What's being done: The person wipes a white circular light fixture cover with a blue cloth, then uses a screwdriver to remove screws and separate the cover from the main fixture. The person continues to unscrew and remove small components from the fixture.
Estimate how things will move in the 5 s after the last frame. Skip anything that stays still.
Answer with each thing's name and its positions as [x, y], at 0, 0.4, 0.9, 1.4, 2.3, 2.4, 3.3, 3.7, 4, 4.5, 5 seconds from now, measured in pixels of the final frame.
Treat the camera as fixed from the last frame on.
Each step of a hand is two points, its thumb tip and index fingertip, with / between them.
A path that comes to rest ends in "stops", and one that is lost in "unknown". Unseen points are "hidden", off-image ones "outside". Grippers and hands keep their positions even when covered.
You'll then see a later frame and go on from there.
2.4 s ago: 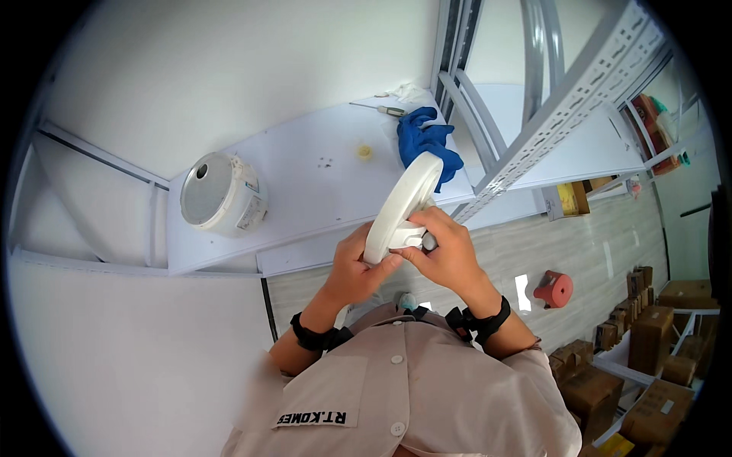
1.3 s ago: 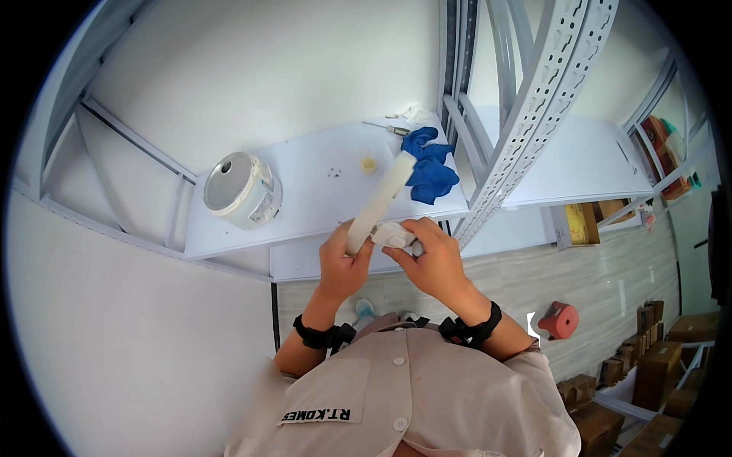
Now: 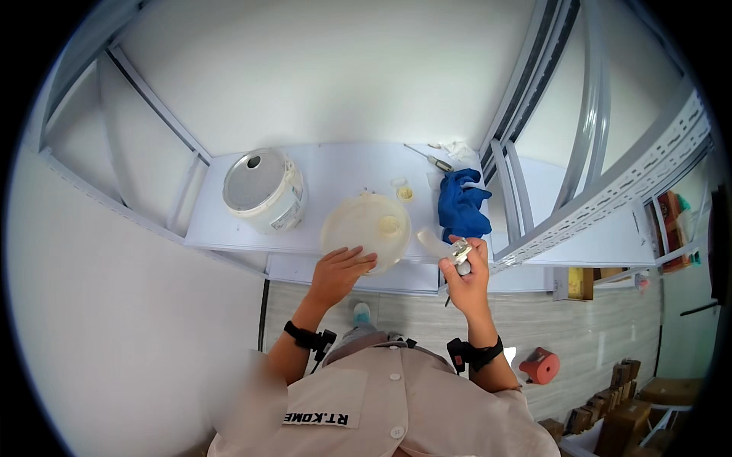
round white plastic cover: [366, 233] [358, 201] [359, 196] [364, 195] [360, 189] stops
curved white plastic handle piece: [439, 246] [424, 217] [408, 201] [395, 200] [386, 196] [385, 196] [377, 187] stops
gray-handled screwdriver: [461, 271] [447, 240] [420, 229] [391, 231] [368, 225] [368, 225] [416, 230] [435, 253] [417, 273] [341, 227] [280, 191]
left hand: [361, 269]/[371, 263] [357, 236]/[367, 232] [358, 233]/[367, 229] [362, 234]/[371, 230] [351, 235]/[355, 224] [351, 235]/[355, 224] [376, 235]/[379, 233] [392, 263]/[392, 261] [379, 285]/[376, 280] [306, 251]/[303, 243] [279, 204]/[275, 198]
right hand: [438, 262]/[450, 243] [429, 225]/[439, 220] [407, 221]/[418, 210] [386, 233]/[387, 217] [378, 227]/[372, 214] [378, 227]/[372, 213] [427, 213]/[444, 198] [433, 259]/[463, 229] [410, 282]/[437, 244] [331, 233]/[381, 192] [276, 199]/[310, 159]

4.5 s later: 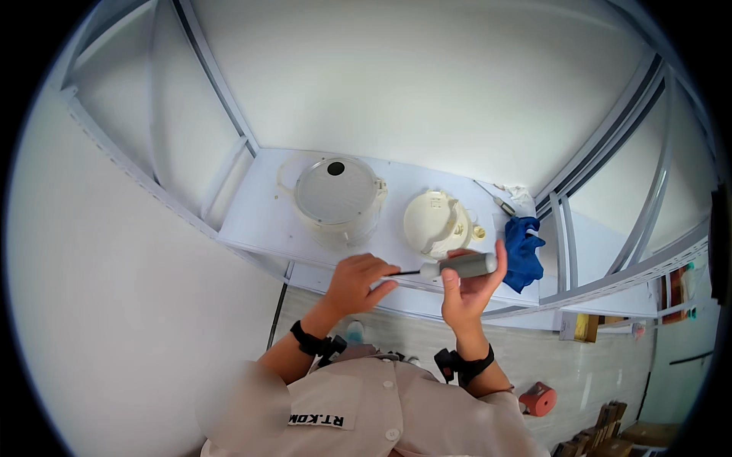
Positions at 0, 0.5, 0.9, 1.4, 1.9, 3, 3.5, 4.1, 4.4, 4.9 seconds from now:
gray-handled screwdriver: [453, 267] [401, 218] [392, 203] [389, 193] [378, 180] [375, 181] [372, 180] [371, 177] [367, 180] [361, 177]
left hand: [396, 281]/[394, 273] [362, 222]/[358, 215] [366, 221]/[362, 218] stops
right hand: [443, 272]/[496, 240] [389, 225]/[453, 196] [379, 208]/[433, 176] [375, 198]/[427, 163] [355, 183]/[394, 154] [371, 189]/[386, 159] [372, 189]/[376, 161] [367, 186]/[372, 158] [367, 189]/[368, 155] [355, 187]/[358, 156]

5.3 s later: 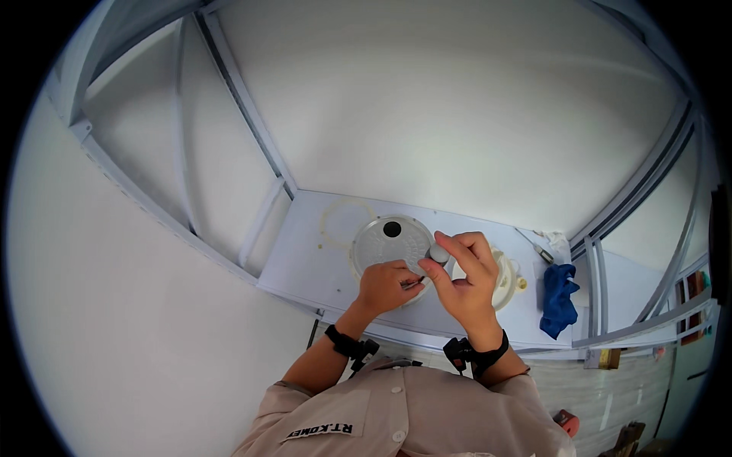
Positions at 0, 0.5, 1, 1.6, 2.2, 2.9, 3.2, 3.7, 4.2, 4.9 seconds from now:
gray-handled screwdriver: [433, 258] [444, 252] [442, 244] [441, 247] [441, 249] [432, 251] [430, 254] [430, 252] [444, 243] [451, 256]
right hand: [433, 262]/[437, 235] [440, 259]/[447, 227] [442, 252]/[448, 219] [435, 259]/[440, 223] [437, 255]/[443, 218] [427, 262]/[434, 225] [422, 266]/[431, 229] [418, 266]/[434, 224] [432, 257]/[465, 216] [441, 260]/[444, 232]

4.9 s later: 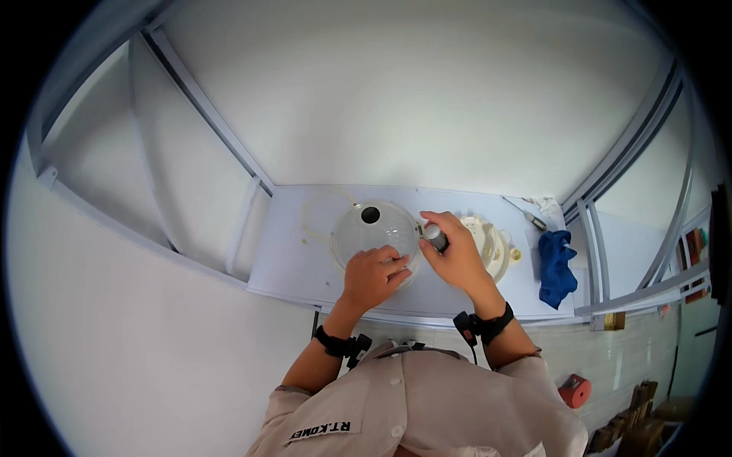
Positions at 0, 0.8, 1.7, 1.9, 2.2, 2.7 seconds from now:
gray-handled screwdriver: [435, 236] [427, 243] [423, 257] [445, 248] [438, 238] [431, 237]
right hand: [425, 243]/[424, 213] [417, 252]/[412, 233] [410, 266]/[407, 237] [430, 257]/[443, 215] [428, 250]/[449, 201] [416, 246]/[436, 204]

